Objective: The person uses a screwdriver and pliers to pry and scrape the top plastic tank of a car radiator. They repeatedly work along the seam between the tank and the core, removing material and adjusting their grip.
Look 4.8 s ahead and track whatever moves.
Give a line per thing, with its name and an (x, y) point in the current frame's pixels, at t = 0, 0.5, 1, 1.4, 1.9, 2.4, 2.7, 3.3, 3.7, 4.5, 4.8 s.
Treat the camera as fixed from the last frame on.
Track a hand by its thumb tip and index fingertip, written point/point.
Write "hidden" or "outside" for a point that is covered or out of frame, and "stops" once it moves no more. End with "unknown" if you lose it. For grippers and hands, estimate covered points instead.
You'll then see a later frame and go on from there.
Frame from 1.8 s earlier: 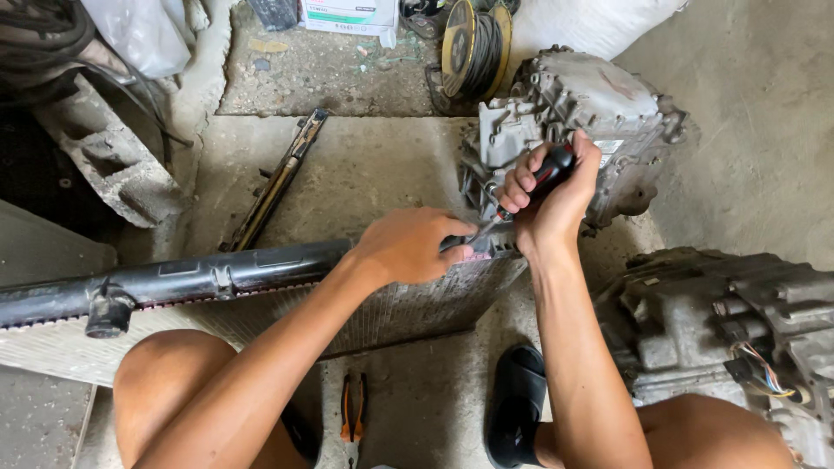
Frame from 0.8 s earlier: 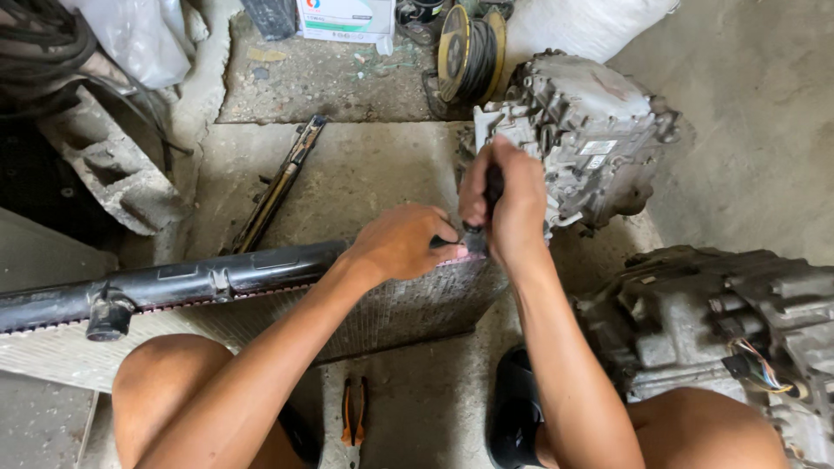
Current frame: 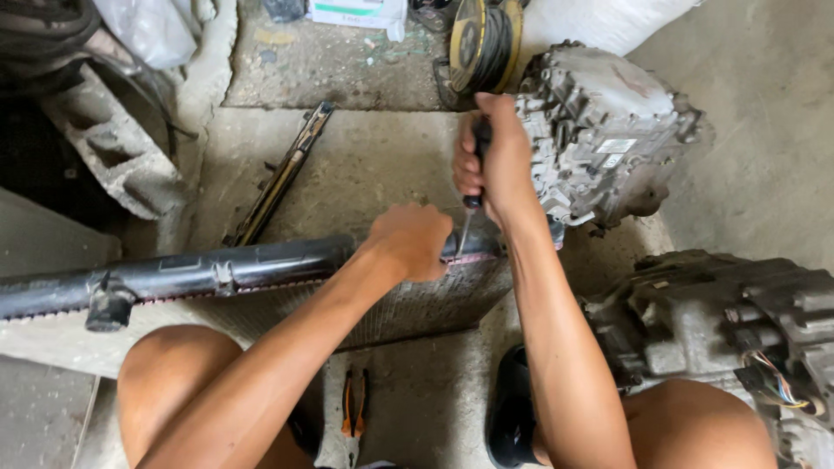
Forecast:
red and black screwdriver: (474, 182) (495, 206) (510, 231) (571, 220) (529, 189) (529, 198) (513, 226) (547, 157) (568, 195) (589, 234) (598, 225)
car radiator with black plastic tank: (267, 297) (268, 297) (271, 298) (271, 290) (269, 288) (269, 290) (267, 292) (267, 294) (277, 297) (306, 297) (316, 291)
left hand: (437, 270)/(429, 249) (439, 266)/(434, 242) (433, 258)/(433, 243) (454, 262)/(478, 218) (464, 240)/(454, 249) (458, 204)/(454, 226) (454, 205)/(450, 221) (423, 242)/(410, 207) (391, 251)/(402, 228) (406, 247)/(392, 230) (428, 233)/(406, 215)
right hand: (488, 95)/(478, 146) (518, 144)/(500, 191) (533, 192)/(512, 231) (678, 175)/(624, 212) (632, 145)/(570, 145) (613, 199)/(672, 117) (564, 185)/(545, 154) (547, 134)/(543, 181) (566, 190)/(587, 205) (563, 229)/(587, 237) (564, 241)/(584, 240)

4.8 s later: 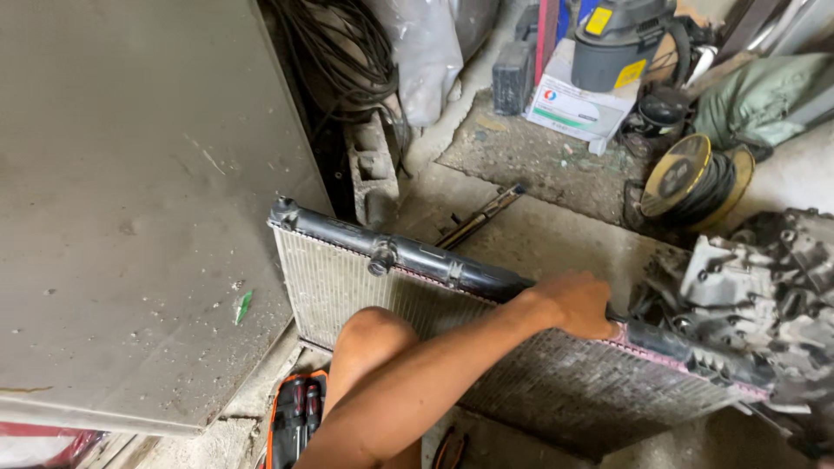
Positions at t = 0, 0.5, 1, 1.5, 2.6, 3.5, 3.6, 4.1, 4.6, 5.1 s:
red and black screwdriver: (825, 423) outside (790, 397) (758, 404) (722, 342) (722, 407) (725, 393) (721, 347) (705, 317) (703, 308)
car radiator with black plastic tank: (482, 336) (444, 320) (455, 322) stops
left hand: (613, 335)/(591, 309) (610, 334)/(594, 317) (619, 349)/(601, 327) (621, 352)/(600, 327) (637, 357)/(613, 327) (643, 357)/(618, 321) (643, 354)/(617, 317) (637, 355)/(615, 318) (638, 360)/(615, 323) (636, 359)/(610, 324)
right hand: (764, 419)/(791, 433) outside (804, 426)/(810, 393) (784, 435)/(790, 402) (744, 319)/(754, 314) (730, 425)/(742, 405) (737, 406)/(748, 390) (737, 348)/(736, 330) (710, 300)/(719, 291) (701, 283)/(719, 284)

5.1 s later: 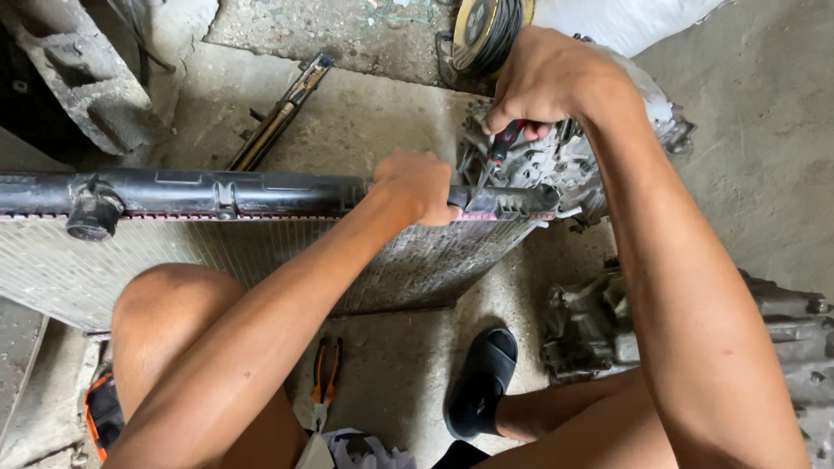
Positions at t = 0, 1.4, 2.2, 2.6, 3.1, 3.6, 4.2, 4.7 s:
red and black screwdriver: (496, 152) (498, 201) (523, 178) (505, 181) (491, 152) (485, 143) (483, 136) (501, 200)
left hand: (454, 219)/(427, 192) (455, 231)/(431, 203) (440, 221)/(414, 204) (439, 219)/(415, 205) (440, 222)/(420, 202) (438, 225)/(419, 206) (438, 226)/(415, 210) (449, 246)/(434, 217)
right hand: (492, 126)/(506, 123) (490, 152)/(498, 157) (531, 130)/(543, 135) (509, 136)/(523, 151) (492, 76)/(500, 83) (484, 73)/(494, 74) (490, 75)/(495, 70) (486, 145)/(498, 142)

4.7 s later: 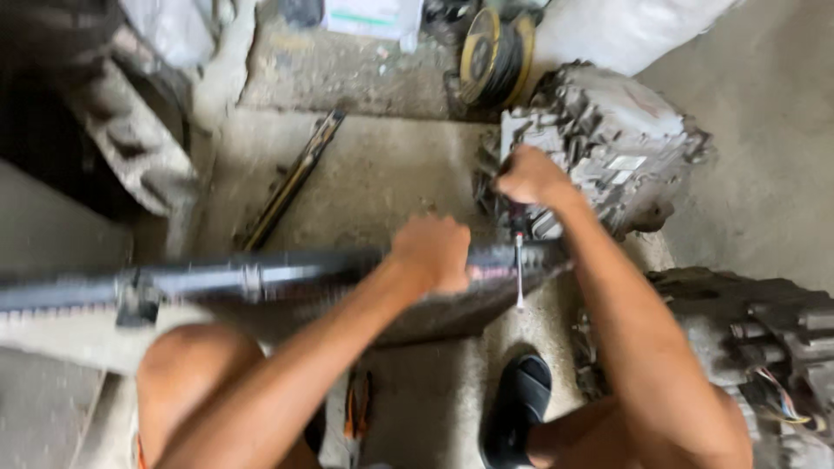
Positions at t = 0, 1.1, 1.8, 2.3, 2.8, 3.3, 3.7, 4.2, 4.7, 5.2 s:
red and black screwdriver: (517, 228) (529, 219) (508, 215) (534, 204) (524, 223) (510, 228) (494, 208) (489, 193) (488, 189) (509, 187)
left hand: (468, 279)/(451, 251) (460, 255)/(432, 240) (459, 284)/(436, 265) (463, 264)/(434, 245) (462, 261)/(434, 241) (460, 259)/(434, 239) (459, 264)/(430, 244) (459, 268)/(431, 249) stops
right hand: (496, 177)/(508, 172) (542, 157)/(545, 160) (491, 146)/(497, 149) (557, 119)/(559, 130) (534, 164)/(539, 171) (506, 174)/(510, 175) (482, 138)/(486, 138) (464, 116)/(471, 120) (468, 103)/(477, 115) (522, 104)/(507, 144)

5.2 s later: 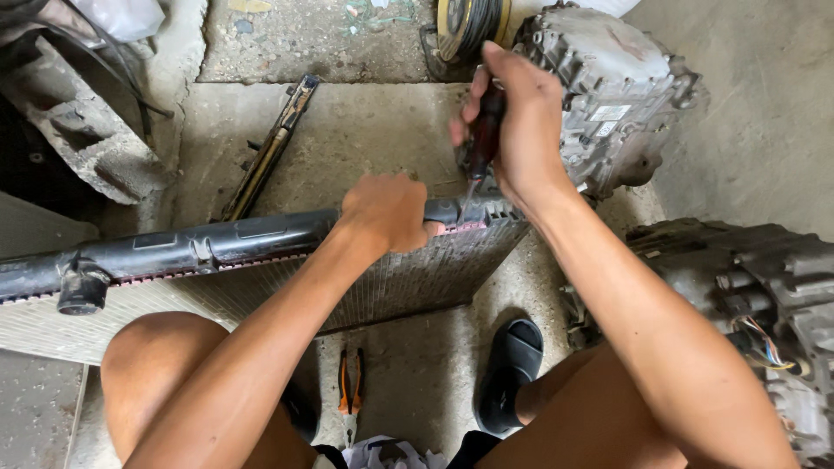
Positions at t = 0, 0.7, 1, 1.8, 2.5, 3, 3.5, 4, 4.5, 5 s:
red and black screwdriver: (482, 146) (502, 165) (499, 161) (480, 142) (480, 136) (502, 155) (515, 155) (494, 150) (489, 140) (488, 143)
right hand: (490, 50)/(476, 98) (540, 81)/(515, 129) (536, 75)/(511, 124) (502, 34)/(488, 89) (503, 29)/(485, 79) (536, 54)/(518, 108) (568, 53)/(546, 109) (524, 47)/(509, 95) (518, 35)/(500, 84) (515, 36)/(501, 84)

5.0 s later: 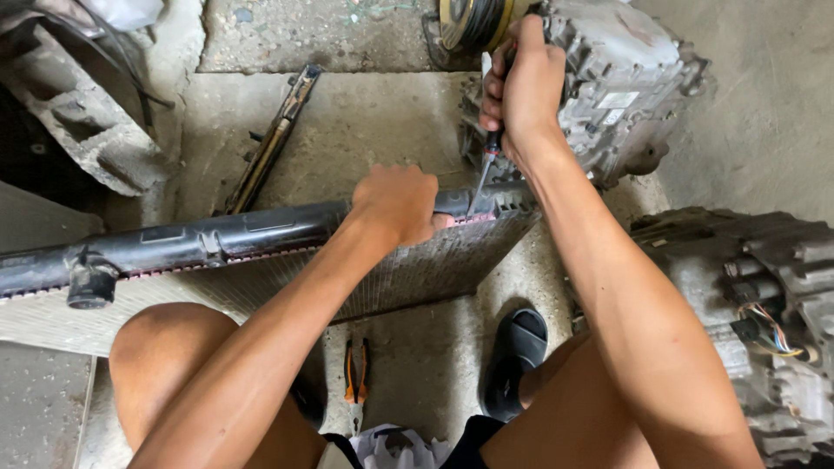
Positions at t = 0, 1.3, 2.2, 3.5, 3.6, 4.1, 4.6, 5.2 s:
red and black screwdriver: (495, 130) (485, 130) (478, 129) (470, 129) stops
right hand: (524, 19)/(508, 70) (511, 14)/(494, 69) (502, 4)/(487, 66) (483, 16)/(475, 73) (484, 14)/(475, 72) (473, 1)/(464, 63) (483, 9)/(471, 72) (477, 12)/(469, 68)

